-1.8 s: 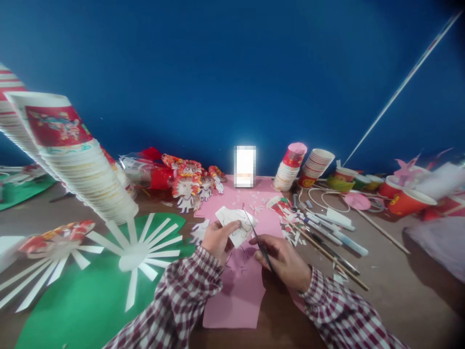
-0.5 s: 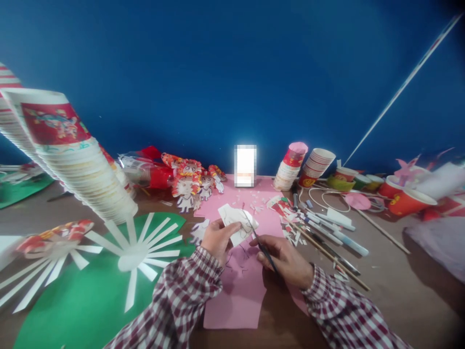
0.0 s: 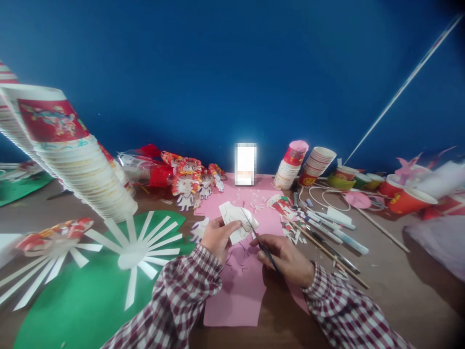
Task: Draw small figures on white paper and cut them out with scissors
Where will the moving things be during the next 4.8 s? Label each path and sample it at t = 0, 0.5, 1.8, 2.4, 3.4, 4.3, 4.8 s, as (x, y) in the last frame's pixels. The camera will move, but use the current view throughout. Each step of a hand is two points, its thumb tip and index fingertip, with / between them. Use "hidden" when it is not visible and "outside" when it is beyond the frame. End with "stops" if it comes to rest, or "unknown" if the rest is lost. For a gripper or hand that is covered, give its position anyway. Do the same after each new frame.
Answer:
left hand: (245, 221)/(246, 216) (245, 220)/(243, 214) (243, 220)/(238, 212) (242, 220)/(236, 212) (239, 221)/(234, 213) (241, 220)/(237, 213) (243, 223)/(239, 214)

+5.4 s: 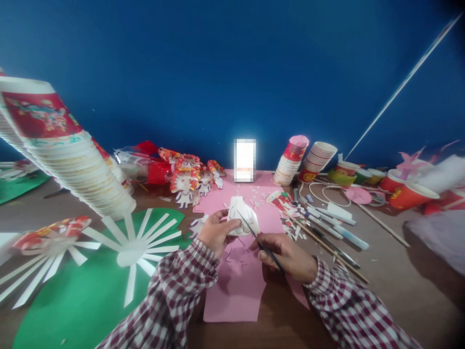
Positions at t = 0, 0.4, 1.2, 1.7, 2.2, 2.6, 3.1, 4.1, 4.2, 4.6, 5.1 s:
right hand: (256, 255)/(252, 253) (255, 255)/(253, 253) (259, 253)/(252, 251) (259, 252)/(253, 252) (257, 252)/(252, 251) (257, 251)/(252, 248) (256, 249)/(253, 247) (262, 246)/(251, 245) stops

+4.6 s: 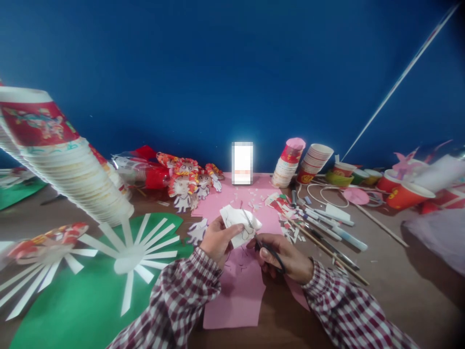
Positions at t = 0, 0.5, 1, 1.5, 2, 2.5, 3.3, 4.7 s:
left hand: (246, 224)/(242, 215) (244, 222)/(244, 217) (246, 223)/(245, 218) (248, 223)/(245, 220) (249, 223)/(248, 225) (249, 223)/(247, 225) unknown
right hand: (260, 249)/(249, 249) (260, 248)/(251, 250) (261, 249)/(257, 254) (260, 248)/(254, 252) (259, 249)/(250, 247) (257, 249)/(249, 245) (258, 247)/(248, 241) (259, 244)/(251, 246)

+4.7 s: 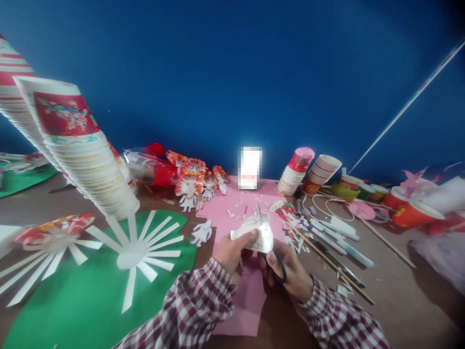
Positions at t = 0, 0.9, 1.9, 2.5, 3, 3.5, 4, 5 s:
white paper with drawn figure: (254, 233) (253, 231) (257, 243) (256, 237) (241, 218) (241, 219) (241, 220) (242, 223)
black-handled scissors: (270, 247) (269, 245) (285, 231) (283, 232) (272, 237) (264, 243) (263, 247) (262, 247)
left hand: (257, 230)/(257, 232) (257, 229)/(253, 228) (262, 238)/(260, 233) (267, 241)/(261, 235) (252, 226)/(245, 220) unknown
right hand: (267, 251)/(257, 253) (265, 248)/(261, 259) (276, 239)/(273, 230) (270, 243)/(271, 228) (264, 250)/(263, 236) (258, 259)/(255, 251) (258, 260)/(253, 253) (258, 260)/(254, 255)

